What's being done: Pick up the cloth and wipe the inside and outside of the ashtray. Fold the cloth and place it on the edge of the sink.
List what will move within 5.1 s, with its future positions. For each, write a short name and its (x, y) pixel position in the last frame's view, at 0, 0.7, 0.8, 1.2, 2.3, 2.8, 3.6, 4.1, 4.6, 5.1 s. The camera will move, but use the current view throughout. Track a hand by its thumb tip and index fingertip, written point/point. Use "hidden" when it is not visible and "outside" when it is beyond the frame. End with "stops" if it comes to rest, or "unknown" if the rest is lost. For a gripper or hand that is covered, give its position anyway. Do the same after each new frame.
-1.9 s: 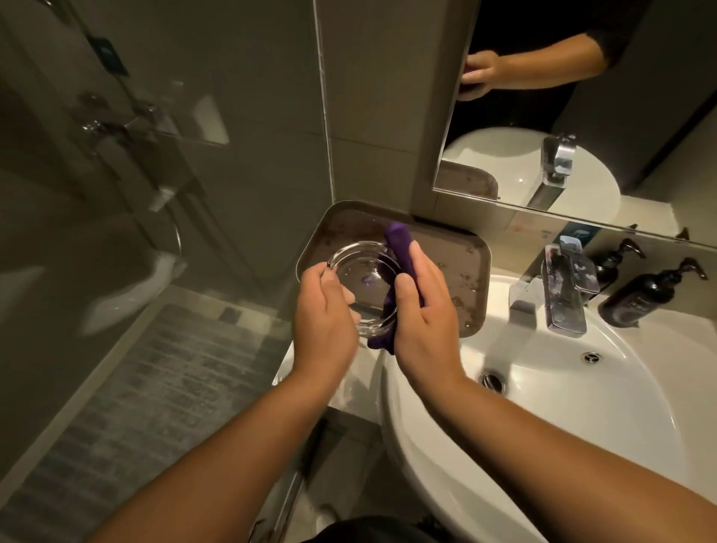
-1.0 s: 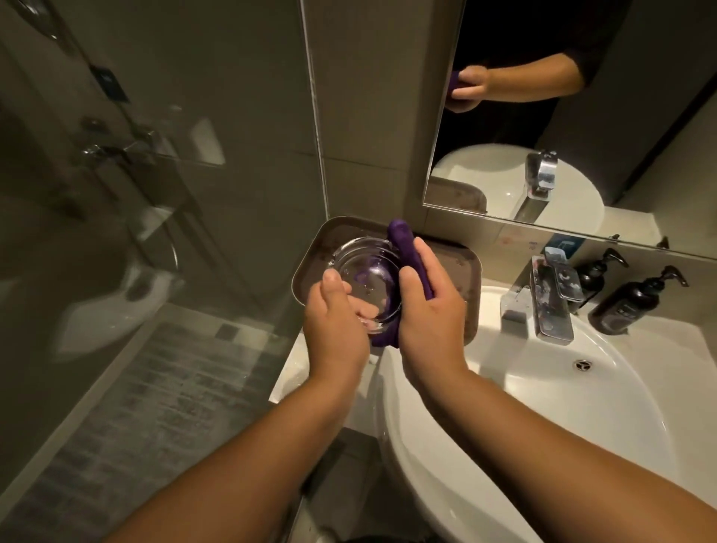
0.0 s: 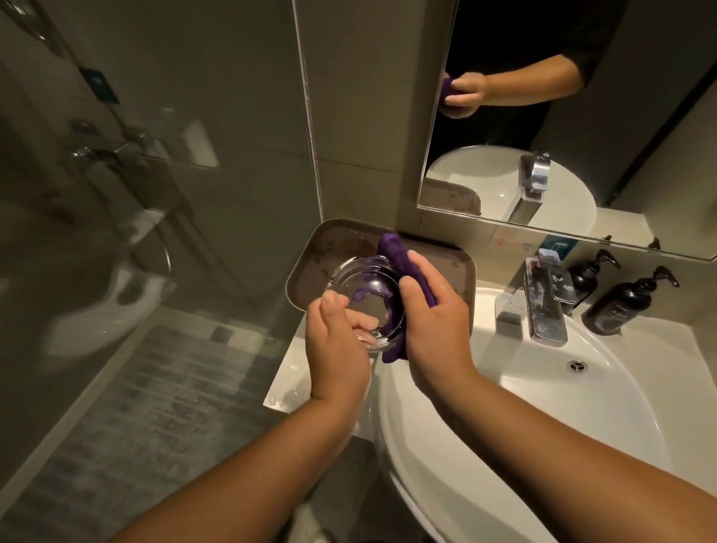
clear glass ashtray: (365, 301) (383, 300) (376, 290) (400, 302) (379, 291) (347, 345) (317, 375) (316, 373) (313, 376) (311, 377)
purple cloth: (403, 283) (409, 268) (412, 273) (428, 275) (412, 281) (388, 346) (351, 389) (351, 386) (351, 386) (347, 365)
left hand: (325, 293)/(353, 299) (343, 263)/(363, 291) (333, 266)/(358, 287) (361, 276)/(382, 298) (343, 277)/(367, 287) (315, 318)/(331, 335) (291, 363)/(288, 368) (291, 360)/(285, 351) (288, 363)/(281, 354) (288, 365)/(278, 365)
right hand: (401, 278)/(398, 248) (404, 260)/(392, 233) (408, 266)/(404, 235) (420, 266)/(410, 237) (413, 272)/(406, 247) (371, 332)/(367, 325) (345, 357)/(344, 356) (342, 360)/(340, 350) (328, 360)/(344, 353) (339, 354)/(341, 346)

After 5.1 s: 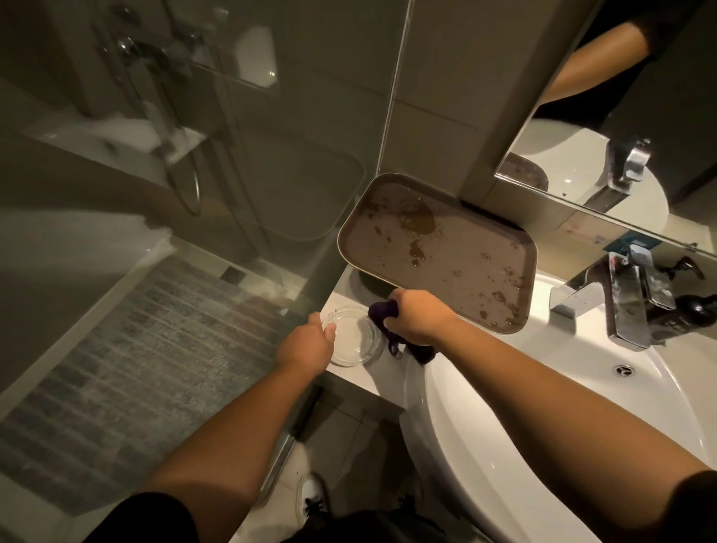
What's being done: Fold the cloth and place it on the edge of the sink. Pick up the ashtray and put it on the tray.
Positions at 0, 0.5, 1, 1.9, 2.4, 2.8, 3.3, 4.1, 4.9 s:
purple cloth: (394, 330) (448, 364) (588, 507) outside outside (509, 515) (516, 522) stops
left hand: (330, 320)/(316, 318) (425, 337)/(434, 326) (594, 513)/(627, 519) outside (537, 540)/(528, 522) (525, 494)/(511, 461) outside/(523, 524) (355, 433)/(327, 375) (350, 360)/(325, 311)
right hand: (388, 318)/(389, 310) (459, 351)/(431, 339) outside/(596, 542) outside outside (586, 533)/(590, 501) outside/(556, 540) (376, 437)/(390, 381) (352, 367)/(360, 308)

